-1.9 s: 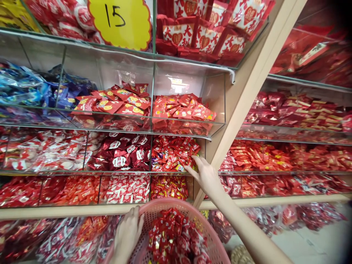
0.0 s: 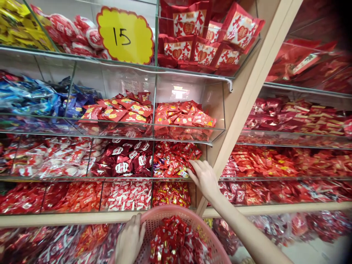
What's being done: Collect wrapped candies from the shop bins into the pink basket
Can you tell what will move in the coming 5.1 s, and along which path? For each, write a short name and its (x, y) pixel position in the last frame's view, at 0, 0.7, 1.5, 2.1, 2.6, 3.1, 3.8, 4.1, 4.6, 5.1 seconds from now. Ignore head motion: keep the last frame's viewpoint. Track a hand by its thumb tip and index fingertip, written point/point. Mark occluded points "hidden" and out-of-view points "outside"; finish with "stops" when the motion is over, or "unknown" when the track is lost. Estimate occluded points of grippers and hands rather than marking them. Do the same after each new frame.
pink plastic basket: (171, 249) (172, 250) outside outside outside outside outside outside outside (170, 262)
handful of red wrapped candies: hidden (191, 169) (196, 230) hidden hidden hidden hidden hidden hidden hidden
right hand: (189, 170)/(188, 161) (188, 171)/(187, 161) (199, 228)/(196, 222) (183, 230)/(183, 228) (188, 233)/(187, 227) (176, 245)/(172, 235) (192, 231)/(190, 225) (183, 226)/(179, 222) (160, 231)/(158, 231) (176, 190)/(171, 181)

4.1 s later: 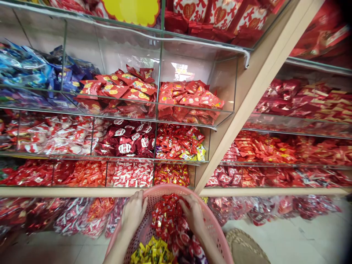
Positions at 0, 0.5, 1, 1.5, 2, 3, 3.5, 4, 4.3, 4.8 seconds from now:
pink plastic basket: (169, 238) (168, 232) (168, 227) (169, 223) (170, 223) (170, 218) (169, 215) (169, 221) (169, 236) (169, 239)
handful of red wrapped candies: hidden hidden hidden hidden hidden hidden hidden (173, 145) (184, 186) (182, 206)
right hand: (181, 201)/(178, 198) (160, 205)/(159, 204) (177, 170)/(173, 162) (175, 161)/(168, 132) (172, 154)/(167, 136) (172, 137)/(168, 130) (173, 134)/(167, 125) (176, 146)/(165, 137) (186, 188)/(179, 177) (178, 206)/(177, 200)

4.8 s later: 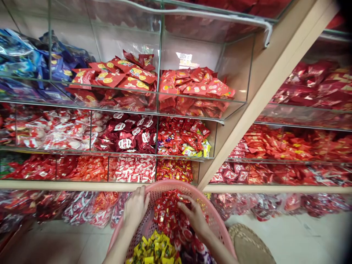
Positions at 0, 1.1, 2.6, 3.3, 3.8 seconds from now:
right hand: (180, 203)/(180, 197) (183, 199)/(179, 190) (161, 200)/(160, 208) (188, 194)/(185, 190) (189, 190)/(185, 185)

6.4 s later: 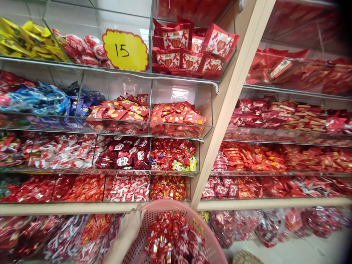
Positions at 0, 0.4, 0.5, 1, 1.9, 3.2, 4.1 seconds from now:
pink plastic basket: (169, 245) (170, 236) (170, 235) (168, 231) (168, 229) (168, 228) (168, 232)

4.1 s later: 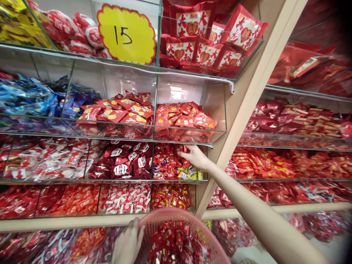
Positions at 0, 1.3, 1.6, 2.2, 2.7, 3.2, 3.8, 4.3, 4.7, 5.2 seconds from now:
pink plastic basket: (172, 249) outside outside outside outside outside outside stops
handful of red wrapped candies: (183, 150) (184, 228) hidden hidden hidden hidden hidden hidden hidden hidden
right hand: (178, 153)/(176, 151) (178, 220)/(181, 221) unknown

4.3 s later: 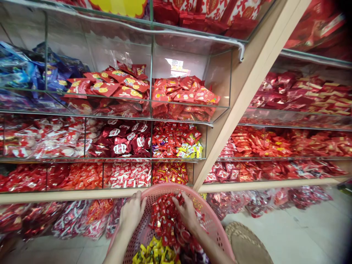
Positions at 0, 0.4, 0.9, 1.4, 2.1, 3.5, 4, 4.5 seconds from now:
pink plastic basket: (169, 237) (169, 236) (169, 236) (170, 238) (169, 228) (170, 215) stops
right hand: (174, 196)/(174, 194) (170, 202)/(168, 196) (171, 204)/(177, 207) (175, 220)/(175, 213) (178, 159)/(180, 159) (164, 146)/(171, 124) (168, 145)/(170, 124) (172, 140)/(171, 128)

